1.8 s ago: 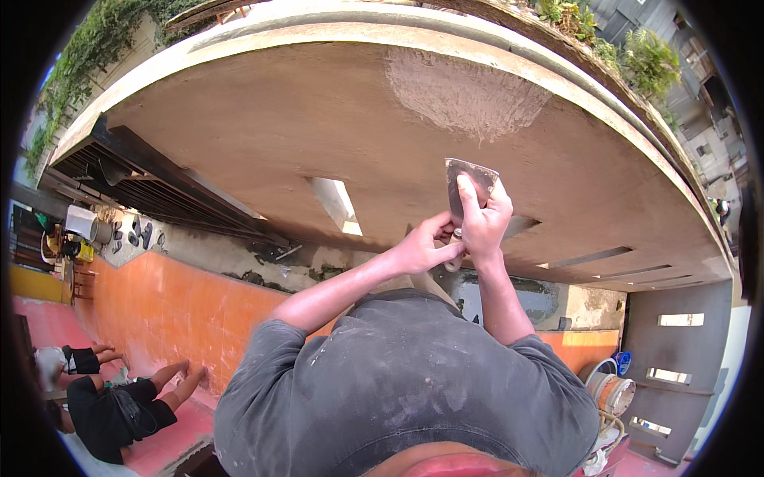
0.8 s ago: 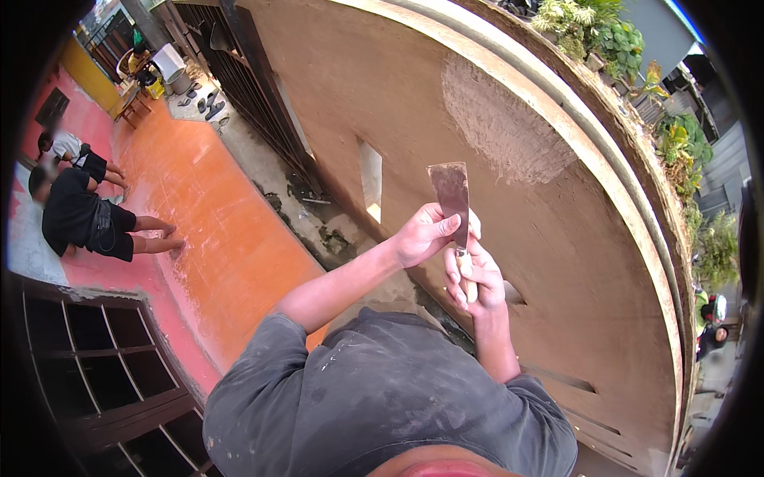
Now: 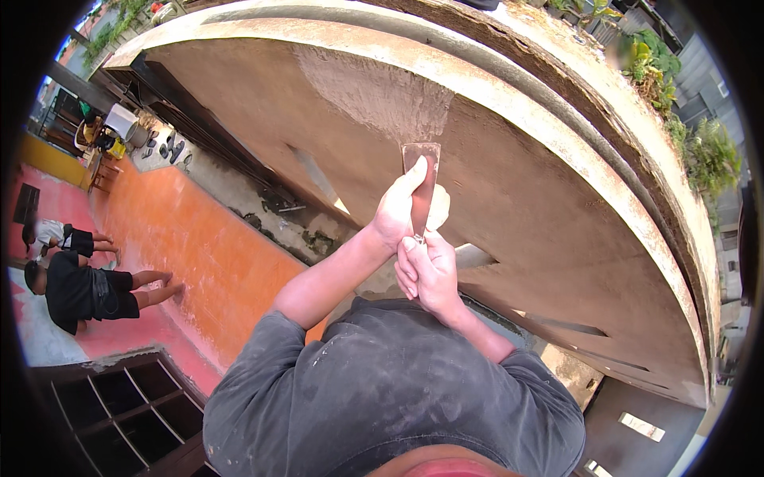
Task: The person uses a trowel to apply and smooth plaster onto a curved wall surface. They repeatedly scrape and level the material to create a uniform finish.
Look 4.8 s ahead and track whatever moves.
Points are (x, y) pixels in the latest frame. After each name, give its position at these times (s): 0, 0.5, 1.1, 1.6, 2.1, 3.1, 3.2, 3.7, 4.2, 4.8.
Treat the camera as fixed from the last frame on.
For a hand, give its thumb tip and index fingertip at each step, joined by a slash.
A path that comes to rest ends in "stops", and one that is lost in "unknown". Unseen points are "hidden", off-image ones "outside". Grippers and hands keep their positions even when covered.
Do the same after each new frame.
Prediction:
metal putty knife with wooden handle: (421, 197) (413, 187) (409, 183) (377, 165) (372, 170) (362, 166) (366, 166) (390, 195) (386, 179) (394, 179)
left hand: (415, 159)/(425, 195) (398, 147)/(411, 193) (395, 145)/(408, 187) (372, 128)/(382, 160) (366, 133)/(376, 166) (367, 126)/(374, 157) (367, 127)/(370, 161) (349, 172)/(359, 175) (384, 177)/(390, 155) (388, 172)/(394, 160)
right hand: (409, 238)/(405, 248) (403, 229)/(404, 246) (398, 222)/(397, 236) (359, 202)/(359, 212) (350, 206)/(350, 224) (342, 200)/(340, 218) (346, 201)/(346, 219) (375, 224)/(377, 195) (366, 214)/(368, 187) (378, 219)/(378, 191)

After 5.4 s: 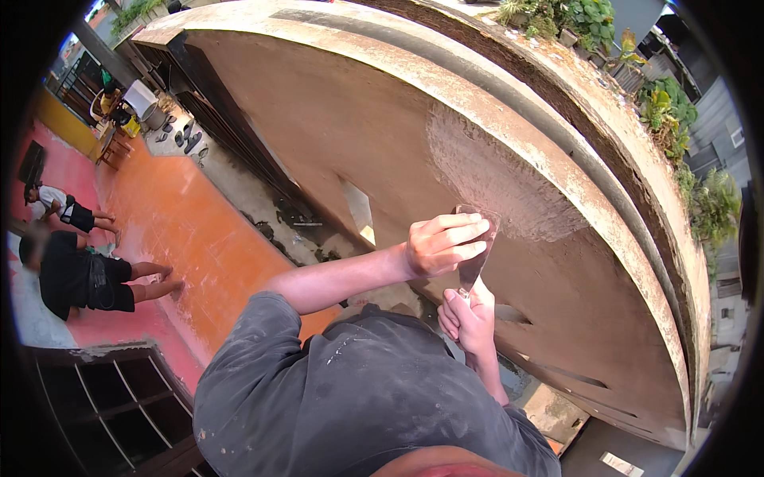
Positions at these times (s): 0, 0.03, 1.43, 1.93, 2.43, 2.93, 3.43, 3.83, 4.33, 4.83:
metal putty knife with wooden handle: (472, 260) (470, 259) (468, 258) (465, 255) (456, 246) (454, 239) (449, 231) (463, 250) (495, 294) (471, 240)
left hand: (475, 249)/(482, 247) (475, 245)/(481, 244) (471, 241)/(475, 240) (467, 231)/(471, 232) (458, 219)/(460, 221) (457, 215)/(464, 223) (459, 215)/(462, 217) (465, 230)/(471, 228) (448, 270)/(461, 273) (430, 265)/(439, 268)
right hand: (448, 292)/(449, 260) (445, 289)/(447, 257) (435, 286)/(449, 248) (433, 279)/(445, 243) (424, 273)/(433, 238) (425, 273)/(438, 239) (421, 263)/(432, 230) (429, 274)/(444, 238) (465, 319)/(479, 286) (465, 275)/(462, 241)

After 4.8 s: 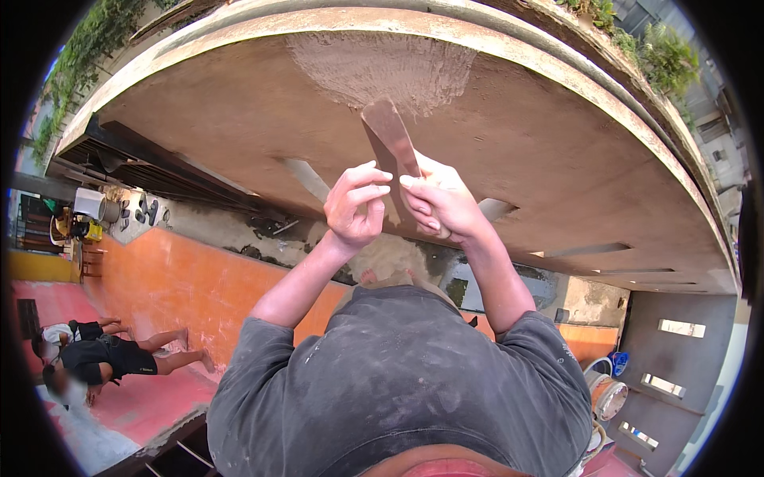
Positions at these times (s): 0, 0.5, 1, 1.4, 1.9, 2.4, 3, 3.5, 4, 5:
metal putty knife with wooden handle: (399, 148) (441, 203) (362, 220) (355, 204) (412, 178) (416, 164) (419, 151) (431, 123) (438, 119) (340, 172)
left hand: (373, 189)/(379, 186) (386, 196)/(390, 181) (345, 235)/(375, 222) (353, 204)/(371, 201) (410, 147)/(433, 154) (418, 134)/(436, 154) (427, 125)/(442, 144) (444, 101)/(460, 127) (447, 85)/(469, 116) (335, 166)/(360, 157)
right hand: (409, 181)/(394, 155) (439, 244)/(432, 198) (352, 253)/(346, 227) (340, 238)/(369, 198) (398, 203)/(437, 159) (410, 195)/(429, 148) (409, 185)/(434, 136) (427, 174)/(447, 117) (432, 168)/(456, 103) (348, 207)/(344, 153)

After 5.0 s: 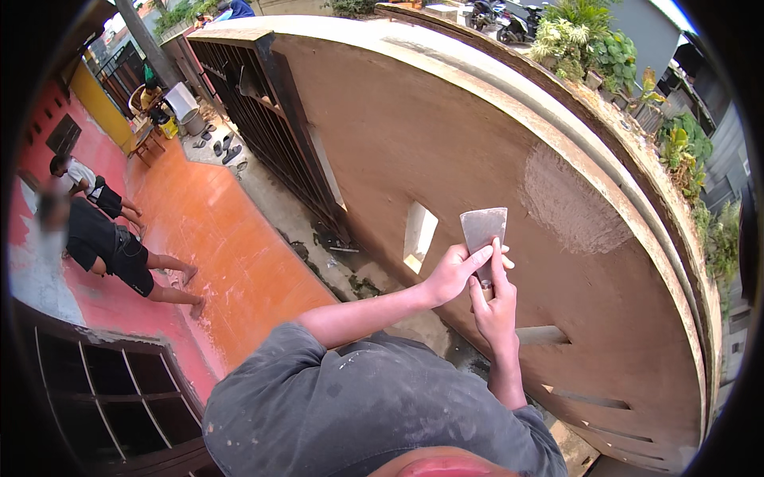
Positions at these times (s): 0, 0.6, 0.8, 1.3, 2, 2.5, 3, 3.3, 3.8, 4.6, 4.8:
metal putty knife with wooden handle: (483, 253) (409, 279) (411, 285) (507, 277) (527, 259) (522, 246) (524, 255) (531, 258) (534, 254) (530, 244) (533, 241)
left hand: (487, 247)/(503, 251) (408, 261)/(432, 267) (407, 269)/(428, 272) (488, 252)/(508, 266) (512, 223)/(532, 255) (509, 208)/(528, 244) (511, 216)/(533, 249) (519, 223)/(537, 255) (519, 212)/(541, 244) (529, 204)/(541, 243) (530, 201)/(538, 248)
right hand: (472, 283)/(495, 241) (402, 304)/(416, 265) (405, 312)/(433, 273) (509, 302)/(498, 282) (520, 283)/(515, 310) (514, 273)/(508, 302) (520, 274)/(509, 295) (517, 281)/(505, 303) (521, 274)/(513, 298) (517, 265)/(503, 284) (521, 261)/(508, 274)

